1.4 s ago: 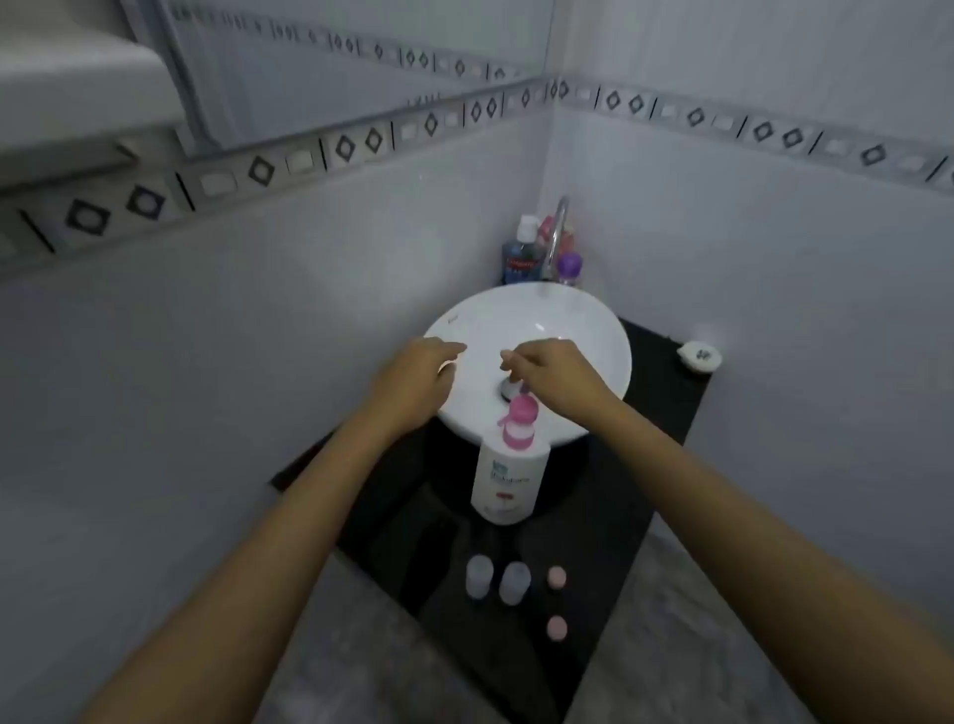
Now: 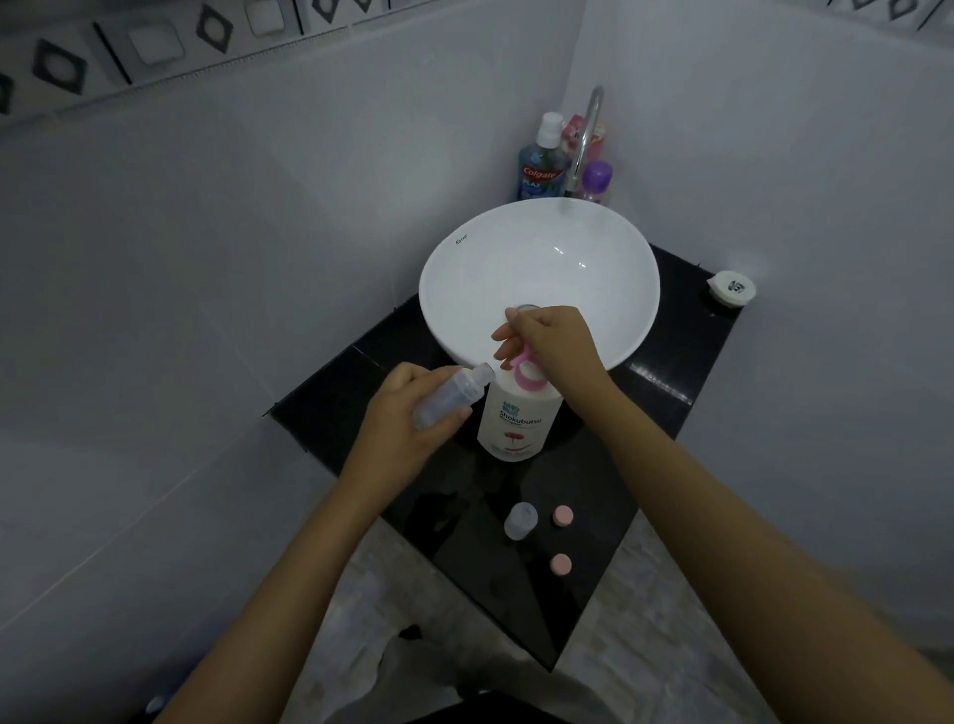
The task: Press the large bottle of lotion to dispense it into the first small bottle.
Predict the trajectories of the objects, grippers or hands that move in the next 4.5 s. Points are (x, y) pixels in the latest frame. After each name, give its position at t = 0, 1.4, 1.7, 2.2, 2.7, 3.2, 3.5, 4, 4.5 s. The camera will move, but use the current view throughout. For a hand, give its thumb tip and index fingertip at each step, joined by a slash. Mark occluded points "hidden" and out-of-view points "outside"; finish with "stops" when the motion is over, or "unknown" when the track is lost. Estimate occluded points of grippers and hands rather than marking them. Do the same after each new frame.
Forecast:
small translucent bottle: (452, 397) (475, 377) (473, 374) (471, 370) (471, 370) (471, 377) (472, 385) (474, 383) (471, 375)
left hand: (465, 405)/(462, 361) (496, 388)/(487, 337) (492, 386)/(485, 338) (492, 386)/(489, 336) (491, 387)/(490, 337) (492, 394)/(488, 343) (491, 400)/(490, 351) (494, 400)/(492, 355) (495, 392)/(489, 345)

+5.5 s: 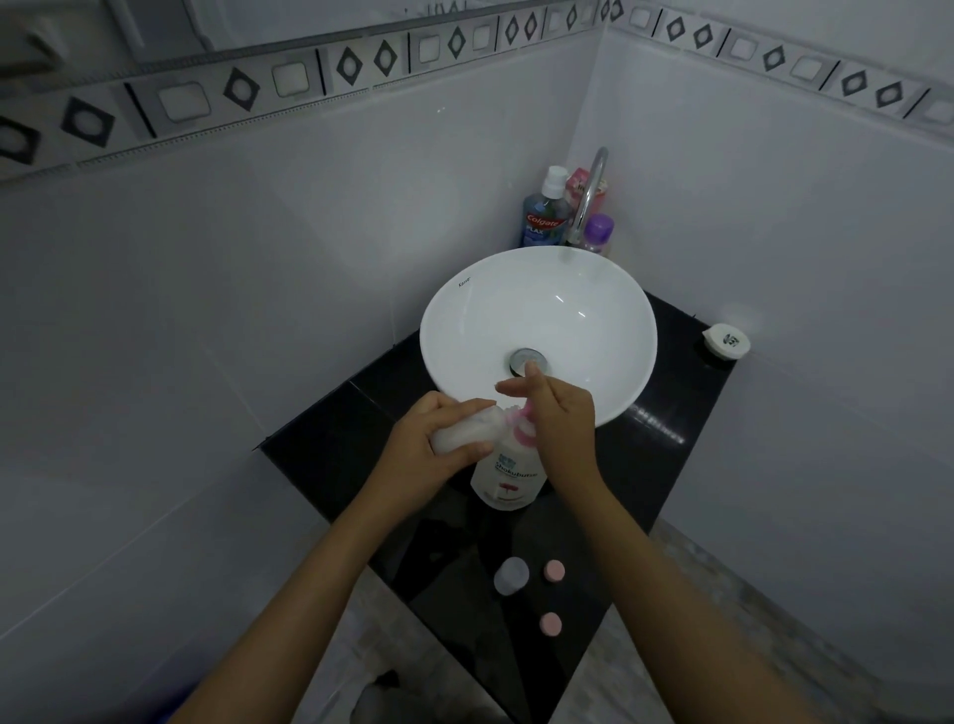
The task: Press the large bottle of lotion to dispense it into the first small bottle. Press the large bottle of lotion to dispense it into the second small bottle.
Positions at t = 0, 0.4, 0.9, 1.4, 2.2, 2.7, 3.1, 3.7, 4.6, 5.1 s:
small translucent bottle: (470, 430) (470, 433) (475, 432) (483, 431) (469, 426) (460, 537) (465, 556) (467, 568) stops
small translucent bottle: (511, 576) (511, 576) (511, 576) (511, 576) (511, 576) (511, 576) (511, 576) (511, 576) (473, 462) (469, 434)
left hand: (491, 441)/(491, 397) (490, 444)/(492, 401) (494, 446)/(495, 403) (498, 446)/(498, 413) (484, 436)/(486, 408) (469, 563)/(469, 529) (470, 578)/(472, 547) (487, 609)/(489, 533) (493, 470)/(485, 442) (493, 439)/(481, 404)

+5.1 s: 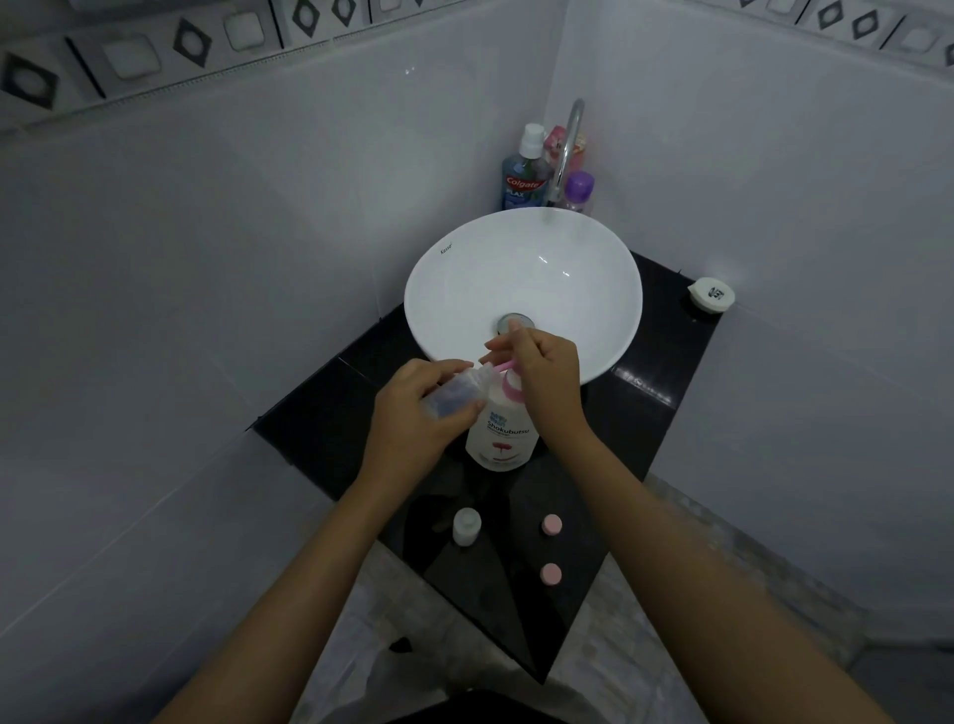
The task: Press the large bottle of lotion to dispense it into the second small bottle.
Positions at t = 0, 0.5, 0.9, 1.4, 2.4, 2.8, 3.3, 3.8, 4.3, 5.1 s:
left hand: (482, 395)/(468, 363) (487, 394)/(474, 354) (489, 403)/(481, 363) stops

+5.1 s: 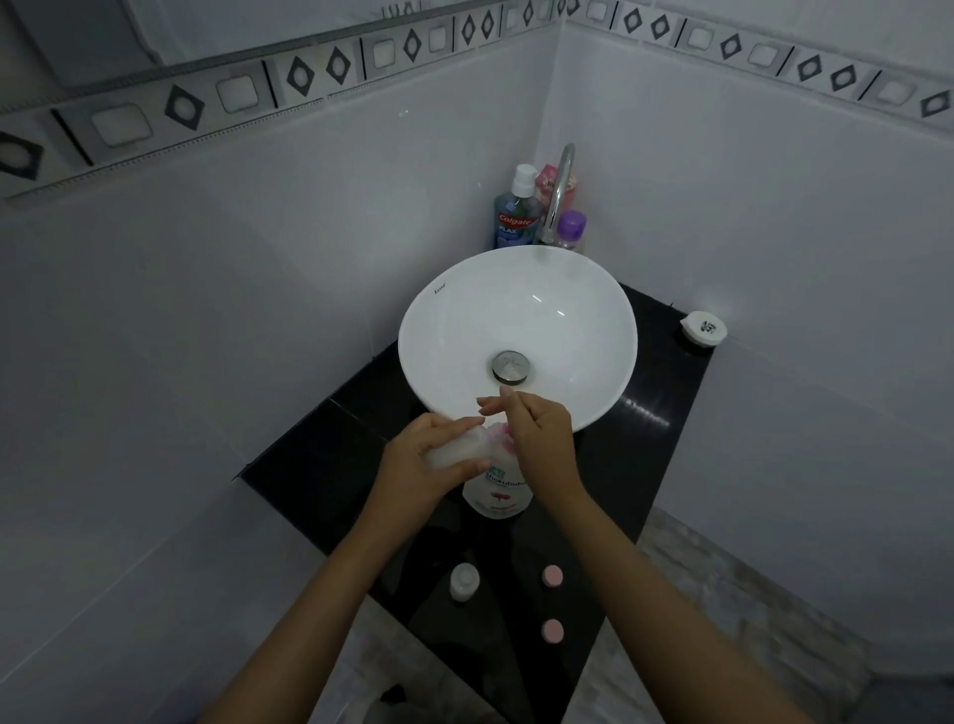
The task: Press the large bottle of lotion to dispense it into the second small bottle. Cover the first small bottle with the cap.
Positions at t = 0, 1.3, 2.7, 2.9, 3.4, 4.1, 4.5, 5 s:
small translucent bottle: (459, 448) (445, 464) (495, 586) (493, 595) (491, 597) (492, 590) (496, 588) (501, 590)
small pink cap: (552, 575) (552, 575) (548, 546) (537, 556) (534, 557) (538, 563) (543, 568) (548, 581)
left hand: (489, 459)/(481, 415) (465, 461)/(460, 421) (494, 549)/(496, 510) (498, 553)/(503, 516) (499, 553)/(507, 516) (499, 551)/(507, 513) (503, 550)/(511, 514) (506, 555)/(511, 518)
right hand: (507, 388)/(483, 411) (507, 371)/(507, 366) (537, 533)/(536, 503) (532, 542)/(524, 511) (526, 538)/(525, 519) (526, 530)/(532, 521) (532, 536)/(529, 522) (531, 538)/(536, 538)

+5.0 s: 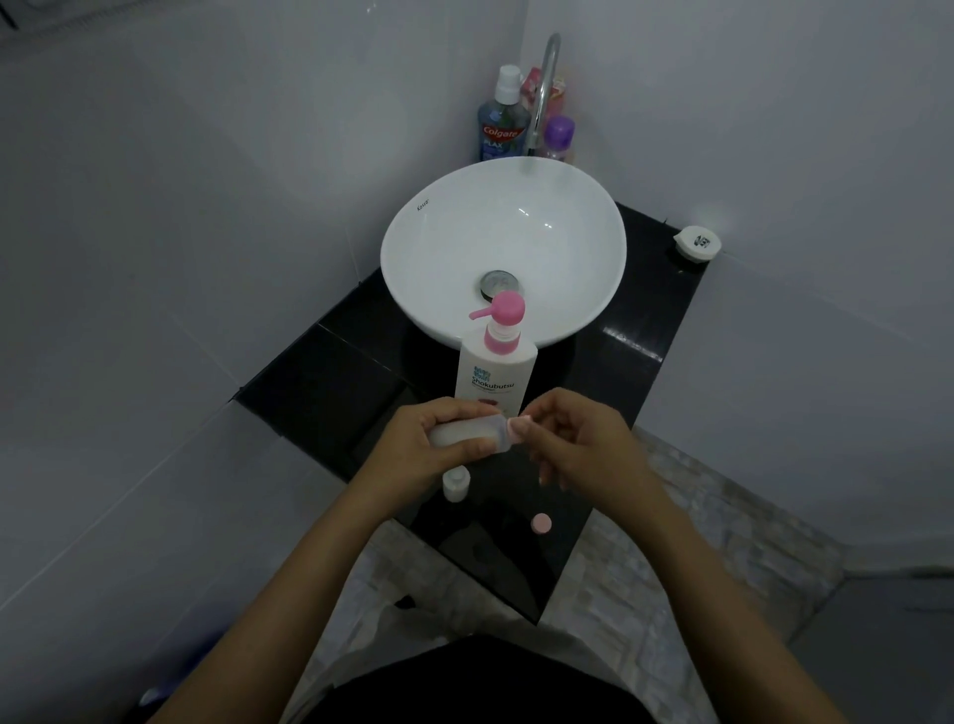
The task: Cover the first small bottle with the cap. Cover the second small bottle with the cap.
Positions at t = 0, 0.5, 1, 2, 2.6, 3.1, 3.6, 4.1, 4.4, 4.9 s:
small translucent bottle: (456, 484) (456, 484) (456, 484) (448, 481) (439, 434) (469, 419) (476, 414) stops
small translucent bottle: (471, 434) (473, 435) (497, 484) stops
small pink cap: (519, 430) (520, 426) (503, 470) stops
small pink cap: (541, 522) (541, 522) (541, 522) (541, 522) (559, 423) (532, 403) (544, 402) (541, 407) stops
left hand: (489, 439)/(494, 409) (496, 444)/(495, 408) (455, 466)/(453, 423) (453, 495)/(454, 468) (435, 438)/(443, 400) (466, 421)/(481, 393) (476, 411)/(490, 386) stops
right hand: (513, 420)/(517, 422) (522, 420)/(513, 422) (502, 465)/(493, 436) (531, 534)/(540, 502) (553, 424)/(555, 416) (533, 419)/(521, 381) (538, 418)/(539, 387) (550, 396)/(534, 394) (554, 399)/(539, 402) (536, 412)/(535, 403)

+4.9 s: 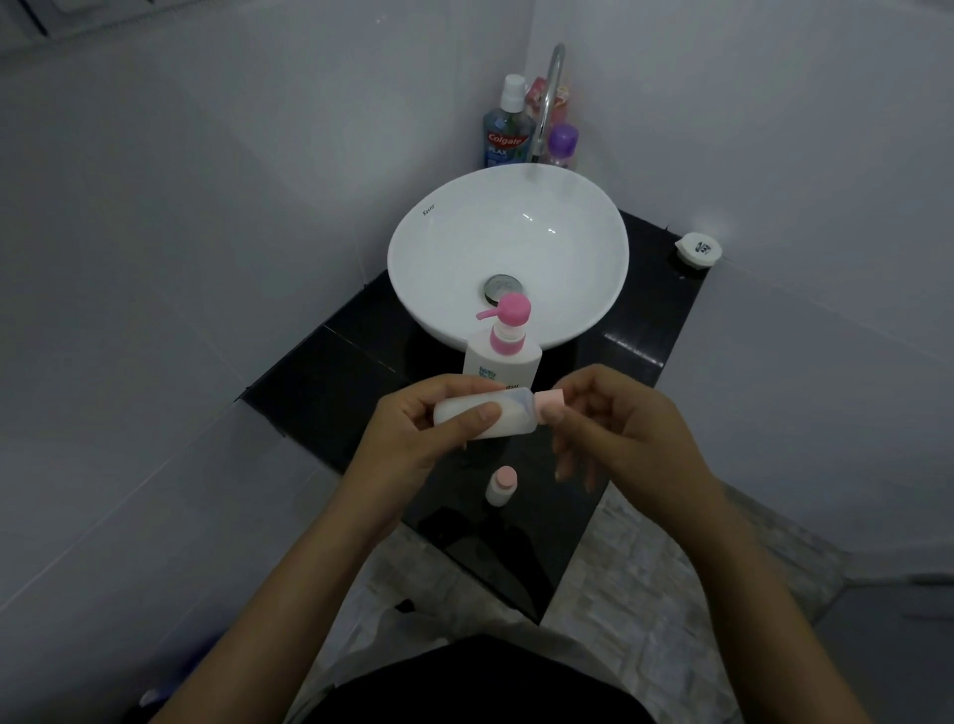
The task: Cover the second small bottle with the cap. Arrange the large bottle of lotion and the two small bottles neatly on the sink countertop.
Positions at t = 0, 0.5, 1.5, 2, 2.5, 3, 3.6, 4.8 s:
large white lotion bottle with pink pump: (501, 369) (501, 369) (501, 369) (501, 369) (501, 369) (501, 369) (498, 364) (240, 300)
small translucent bottle: (486, 413) (482, 417) (487, 413) (459, 452) (456, 481) stops
small pink cap: (549, 406) (546, 407) (548, 396) (481, 437) (459, 470) stops
left hand: (488, 412)/(502, 388) (486, 415)/(497, 392) (500, 418)/(505, 388) (472, 468)/(467, 434) (447, 503)/(446, 463) (432, 417)/(430, 378) (488, 373)/(491, 324) (265, 314)/(231, 289)
right hand: (543, 409)/(542, 401) (540, 418)/(529, 391) (551, 386)/(528, 396) (475, 440)/(469, 406) (470, 484)/(470, 472) (510, 428)/(520, 396) (512, 377)/(523, 345) (287, 297)/(263, 274)

